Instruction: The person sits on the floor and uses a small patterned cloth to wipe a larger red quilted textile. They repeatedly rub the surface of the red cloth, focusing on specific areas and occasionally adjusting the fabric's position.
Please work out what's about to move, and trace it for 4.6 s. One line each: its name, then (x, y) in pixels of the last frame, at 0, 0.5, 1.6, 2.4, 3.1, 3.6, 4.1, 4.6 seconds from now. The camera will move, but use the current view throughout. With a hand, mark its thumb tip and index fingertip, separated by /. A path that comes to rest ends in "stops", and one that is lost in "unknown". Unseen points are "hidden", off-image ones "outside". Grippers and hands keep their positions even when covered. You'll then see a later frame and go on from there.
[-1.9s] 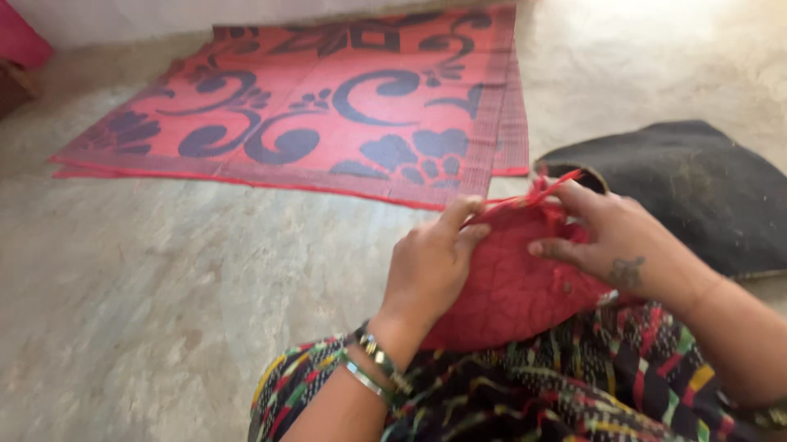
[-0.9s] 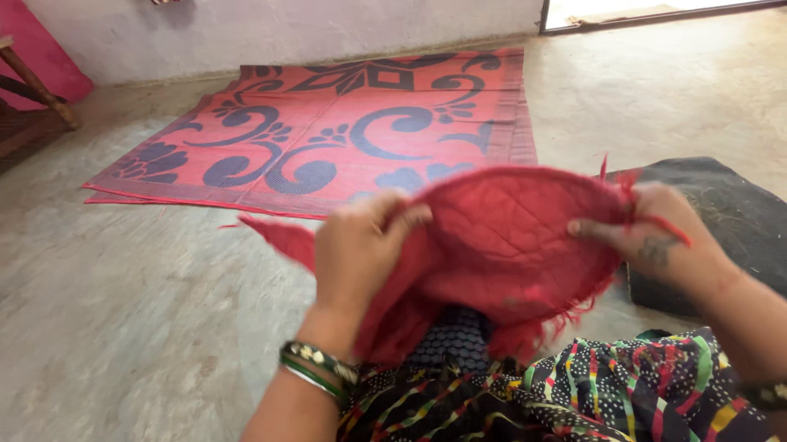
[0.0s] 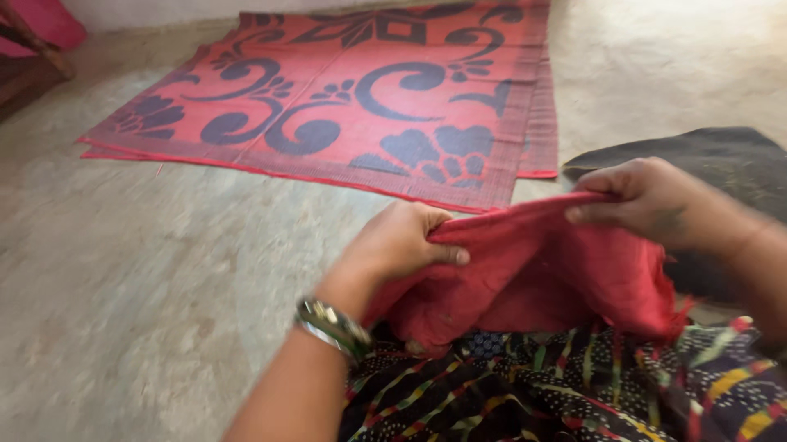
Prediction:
red quilted fringed textile: (529, 270) (469, 250) (437, 237) (440, 239) (439, 248) (462, 268) (512, 292) (503, 269)
small navy patterned cloth: (488, 344) (488, 344) (488, 344) (466, 276) (454, 212) (441, 192) (438, 184) (507, 245)
left hand: (459, 259)/(454, 239) (479, 266)/(481, 217) (412, 241)/(411, 230) (483, 263)/(491, 255) (483, 245)/(484, 234) (429, 227)/(426, 206) (455, 243)/(467, 216) (499, 298)/(519, 278)
right hand: (575, 223)/(573, 218) (587, 230)/(585, 211) (526, 261)/(557, 241) (503, 320)/(508, 309) (496, 269)/(482, 243) (498, 318)/(477, 286) (536, 308)/(533, 282) (526, 353)/(516, 307)

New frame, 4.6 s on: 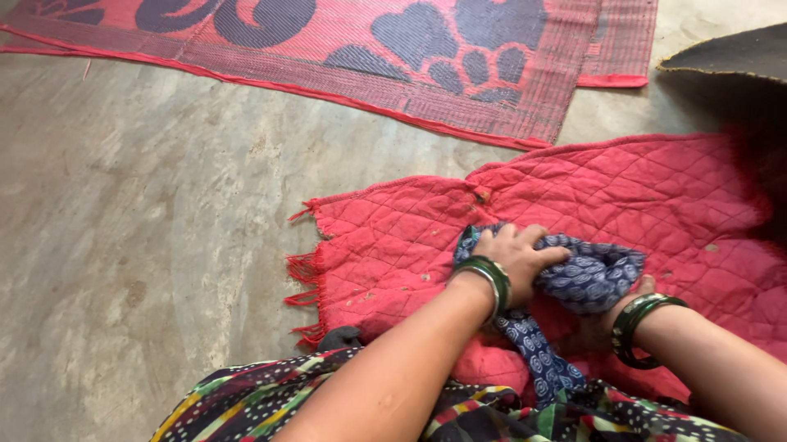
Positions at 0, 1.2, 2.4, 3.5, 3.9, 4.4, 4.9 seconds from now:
red quilted fringed textile: (541, 233) (531, 265) (530, 272) (452, 185) (452, 192) (453, 196) (455, 202)
small navy patterned cloth: (572, 273) (570, 220) (531, 242) (590, 226) (541, 259) (576, 215) (584, 227)
left hand: (528, 279)/(563, 251) (523, 212)/(555, 196) (483, 276)/(484, 249) (398, 213)/(399, 161) (505, 313)/(484, 222) (533, 308)/(539, 236) (499, 277)/(506, 267)
right hand: (558, 362)/(552, 286) (551, 349)/(547, 275) (558, 247)/(562, 206) (665, 245)/(631, 212) (609, 281)/(561, 256) (622, 208)/(621, 137) (610, 221)/(652, 197)

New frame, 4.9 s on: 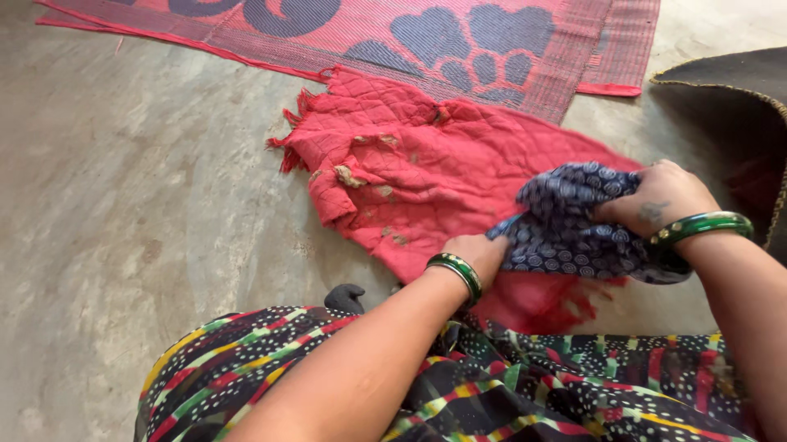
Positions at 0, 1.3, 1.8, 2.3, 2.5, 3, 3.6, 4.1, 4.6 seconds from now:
red quilted fringed textile: (455, 190) (436, 206) (451, 202) stops
small navy patterned cloth: (572, 221) (546, 232) (596, 183) (610, 217) (533, 213) (607, 191) (581, 206) (482, 232) (570, 146)
left hand: (490, 260)/(498, 253) (561, 218)/(554, 209) (511, 262)/(484, 210) (511, 271)/(487, 214) (512, 275)/(488, 215) (513, 277)/(485, 212) (513, 276)/(486, 212) (513, 269)/(487, 219) (514, 275)/(488, 210)
right hand: (595, 213)/(634, 195) (546, 229)/(545, 196) (602, 198)/(620, 173) (645, 206)/(644, 172) (549, 223)/(551, 189) (620, 187)/(639, 151) (616, 195)/(622, 166) (509, 223)/(507, 197) (572, 165)/(602, 148)

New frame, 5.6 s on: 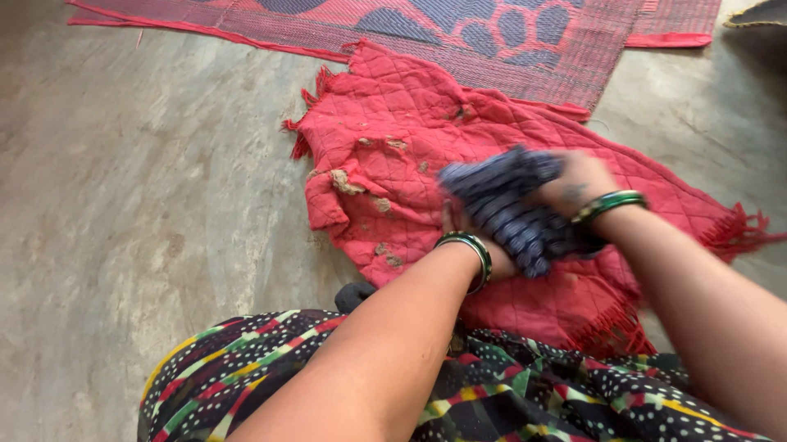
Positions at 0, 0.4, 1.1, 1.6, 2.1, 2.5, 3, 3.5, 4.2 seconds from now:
small navy patterned cloth: (510, 206) (618, 123) (663, 119) (497, 183) (612, 106) (587, 144) (480, 179) (637, 118) (597, 125)
left hand: (545, 267)/(522, 205) (547, 270)/(518, 196) (546, 272)/(518, 196) (543, 277)/(528, 210) (544, 270)/(518, 196) (546, 275)/(519, 199) (550, 271)/(545, 198) (547, 271)/(519, 196) (548, 273)/(522, 202)
right hand: (536, 195)/(546, 168) (624, 127)/(659, 99) (668, 125)/(706, 107) (520, 181)/(529, 154) (603, 125)/(632, 112) (615, 146)/(644, 129) (503, 180)/(506, 148) (645, 117)/(675, 90) (613, 115)/(637, 91)

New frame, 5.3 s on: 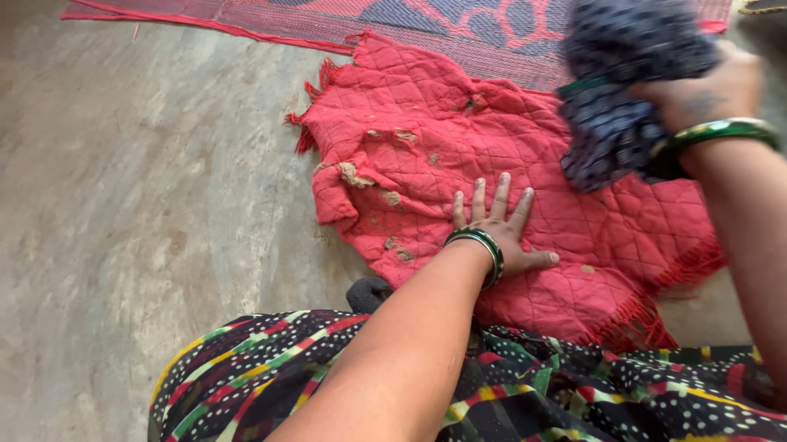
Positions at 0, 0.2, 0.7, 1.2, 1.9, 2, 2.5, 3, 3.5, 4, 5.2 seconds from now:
small navy patterned cloth: (621, 92) (476, 157) (636, 99) (526, 169) (537, 214) (585, 218) (539, 148) (602, 139) (490, 183) (520, 155) (516, 208)
left hand: (557, 263)/(529, 188) (559, 268)/(536, 212) (556, 265)/(528, 188) (555, 272)/(537, 208) (562, 267)/(534, 200) (559, 270)/(530, 201) (557, 268)/(526, 197) (558, 267)/(530, 189) (556, 270)/(538, 206) (559, 267)/(528, 194) (564, 252)/(546, 199)
right hand: (633, 93)/(666, 65) (511, 156)/(517, 120) (652, 106)/(699, 68) (557, 167)/(561, 139) (547, 218)/(544, 199) (608, 215)/(605, 194) (563, 153)/(570, 120) (620, 129)/(651, 86) (516, 174)/(518, 141) (532, 154)/(544, 120) (545, 203)/(553, 161)

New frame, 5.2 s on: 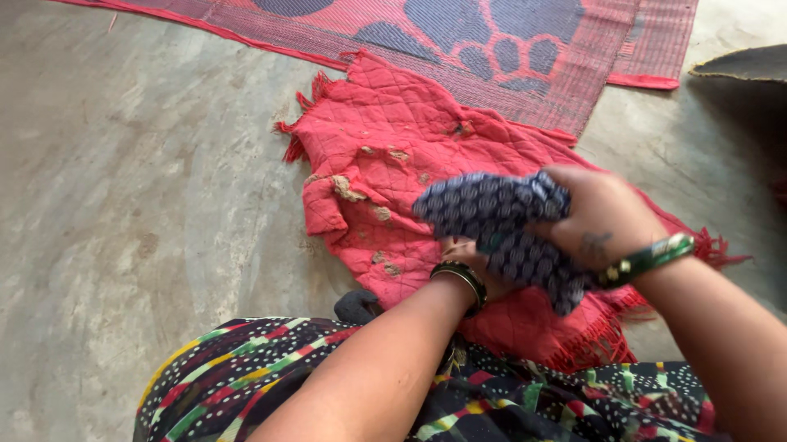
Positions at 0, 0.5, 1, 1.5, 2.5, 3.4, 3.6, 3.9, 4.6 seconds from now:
red quilted fringed textile: (467, 196) (465, 208) (470, 207) (476, 175) (489, 178) (479, 177) (462, 177) stops
small navy patterned cloth: (504, 227) (589, 304) (654, 260) (688, 274) (653, 171) (683, 112) (562, 140) (551, 165) (542, 198)
left hand: (541, 270)/(525, 221) (547, 324)/(540, 248) (558, 360)/(575, 285) (660, 159)/(693, 130) (471, 142)/(482, 143) (533, 185)/(546, 182) (537, 174)/(551, 168) (542, 183)/(548, 184) (506, 174)/(519, 192)
right hand: (531, 225)/(538, 187) (637, 285)/(616, 257) (706, 261)/(706, 210) (686, 261)/(668, 176) (668, 168)/(726, 106) (592, 176)/(638, 106) (559, 213)/(585, 124) (541, 233)/(556, 179) (550, 242)/(564, 178)

